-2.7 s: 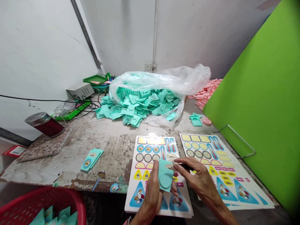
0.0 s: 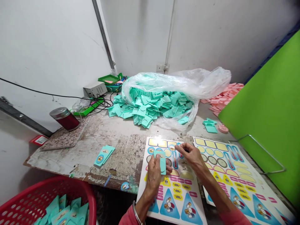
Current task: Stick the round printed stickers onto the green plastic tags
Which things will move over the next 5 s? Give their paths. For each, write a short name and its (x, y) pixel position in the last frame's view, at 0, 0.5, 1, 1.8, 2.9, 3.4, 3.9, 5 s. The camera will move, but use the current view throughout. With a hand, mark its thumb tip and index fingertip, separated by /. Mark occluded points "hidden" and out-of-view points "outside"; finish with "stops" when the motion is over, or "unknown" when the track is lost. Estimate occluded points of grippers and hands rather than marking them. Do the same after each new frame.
green plastic tag: (160, 162) (164, 168) (163, 166) (117, 153) (118, 156) stops
green plastic tag: hidden hidden hidden hidden (172, 183) (186, 183) (174, 174) (178, 171)
black tweezers: (183, 149) (182, 171) (181, 170) (152, 123) (199, 167) (205, 183) (210, 172) (193, 168)
left hand: (160, 154)/(162, 156) (154, 155)/(161, 153) (169, 164)/(167, 156) (117, 151)/(113, 147) (178, 176)/(176, 174) (195, 188)/(191, 181) (178, 164)/(179, 168) (182, 162)/(180, 166)
right hand: (175, 146)/(180, 152) (171, 167)/(176, 170) (169, 167)/(179, 170) (147, 123)/(151, 127) (197, 168)/(195, 167) (194, 180)/(195, 188) (201, 172)/(204, 166) (189, 167)/(192, 169)

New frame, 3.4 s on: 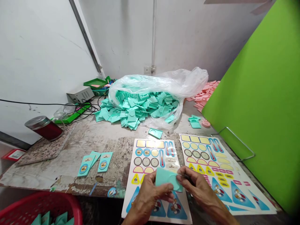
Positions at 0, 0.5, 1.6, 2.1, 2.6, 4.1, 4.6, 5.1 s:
green plastic tag: (169, 179) (158, 172) (163, 169) (164, 174) (164, 178) (139, 163) stops
black tweezers: (186, 177) (192, 166) (178, 164) (183, 164) (177, 168) (156, 152) (155, 153) (154, 150)
left hand: (175, 183)/(174, 177) (161, 162)/(163, 166) (166, 159)/(166, 164) (155, 158)/(174, 171) (154, 161)/(173, 175) (141, 154)/(143, 156) (140, 154)/(143, 157) (141, 155)/(145, 157)
right hand: (175, 176)/(178, 182) (185, 167)/(188, 161) (174, 163)/(177, 165) (178, 164)/(176, 161) (170, 167)/(168, 165) (152, 151)/(154, 153) (153, 150)/(154, 153) (150, 148)/(154, 150)

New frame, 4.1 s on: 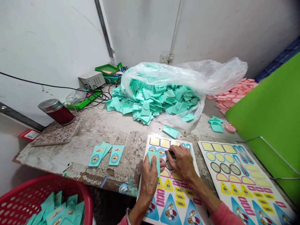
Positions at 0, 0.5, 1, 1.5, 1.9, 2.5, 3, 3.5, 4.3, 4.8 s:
green plastic tag: (154, 164) (154, 164) (156, 164) (159, 170) (159, 170) (139, 161) (122, 149) stops
green plastic tag: (170, 131) (170, 131) (170, 131) (170, 131) (170, 131) (171, 131) (174, 139) (193, 223) (179, 164) (177, 166)
black tweezers: (172, 154) (171, 154) (170, 152) (177, 174) (177, 177) (181, 140) (189, 139) (193, 151) (199, 166) (216, 169)
left hand: (157, 155)/(158, 157) (156, 154)/(159, 158) (158, 156)/(160, 158) (148, 157)/(158, 154) (148, 157)/(161, 155) (145, 160)/(145, 159) (147, 149)/(144, 143) outside (187, 159)/(185, 165) (185, 160)/(185, 164)
right hand: (168, 151)/(170, 154) (169, 151)/(170, 154) (165, 148)/(171, 151) (164, 170)/(166, 163) (164, 173)/(167, 164) (173, 144)/(175, 140) (182, 141)/(184, 150) (197, 203)/(199, 209) (197, 164)/(197, 167) (203, 166)/(205, 168)

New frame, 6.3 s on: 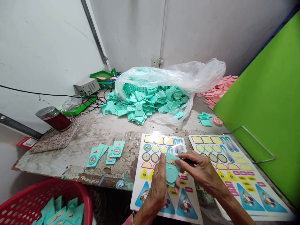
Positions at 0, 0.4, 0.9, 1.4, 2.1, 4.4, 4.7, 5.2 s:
green plastic tag: (172, 169) (173, 169) (173, 169) (172, 168) (139, 163) hidden (139, 163) (114, 145)
black tweezers: (188, 161) (191, 162) (189, 162) (186, 162) (163, 145) (159, 161) (155, 153) (158, 140)
left hand: (162, 154)/(178, 169) (162, 152)/(178, 164) (161, 153)/(180, 170) (173, 158)/(177, 167) (142, 153)/(146, 159) unknown
right hand: (177, 159)/(175, 158) (180, 160)/(177, 159) (179, 160)/(177, 160) (176, 162)/(178, 161) (159, 145)/(160, 148) (149, 165)/(159, 162) (146, 157)/(153, 155) (137, 116)/(142, 118)

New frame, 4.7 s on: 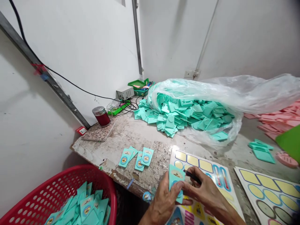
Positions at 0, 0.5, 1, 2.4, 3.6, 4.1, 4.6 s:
green plastic tag: (177, 182) (145, 152) stops
green plastic tag: hidden (169, 131) (187, 144) (198, 208) (217, 212) (218, 215) (219, 218)
black tweezers: (193, 177) (197, 161) (201, 148) outside outside (249, 218) (241, 216)
printed sticker sheet: (202, 191) (202, 191) (202, 191) outside outside stops
left hand: (180, 179)/(178, 170) (149, 156)/(150, 156) (163, 154)/(170, 163) (207, 199)/(207, 207) (213, 191)/(226, 209) unknown
right hand: (182, 178)/(188, 177) (168, 127)/(173, 130) (192, 148)/(193, 147) outside (251, 217)/(250, 219) (234, 209)/(227, 205) (226, 208)/(225, 204)

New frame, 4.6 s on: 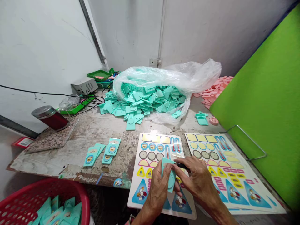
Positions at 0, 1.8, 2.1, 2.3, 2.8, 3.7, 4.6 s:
green plastic tag: (169, 174) hidden (154, 161) (154, 161) (153, 160) (115, 149) (116, 152)
green plastic tag: (131, 124) (131, 124) (131, 124) (131, 124) (131, 124) (130, 124) (168, 165)
black tweezers: (182, 166) (174, 147) (170, 163) (171, 165) (169, 165) (135, 122) (187, 157)
right hand: (173, 165)/(174, 163) (164, 144)/(169, 149) (160, 160)/(165, 163) (160, 162)/(165, 165) (159, 162)/(166, 166) (133, 124)/(134, 125) (185, 157)/(184, 157)

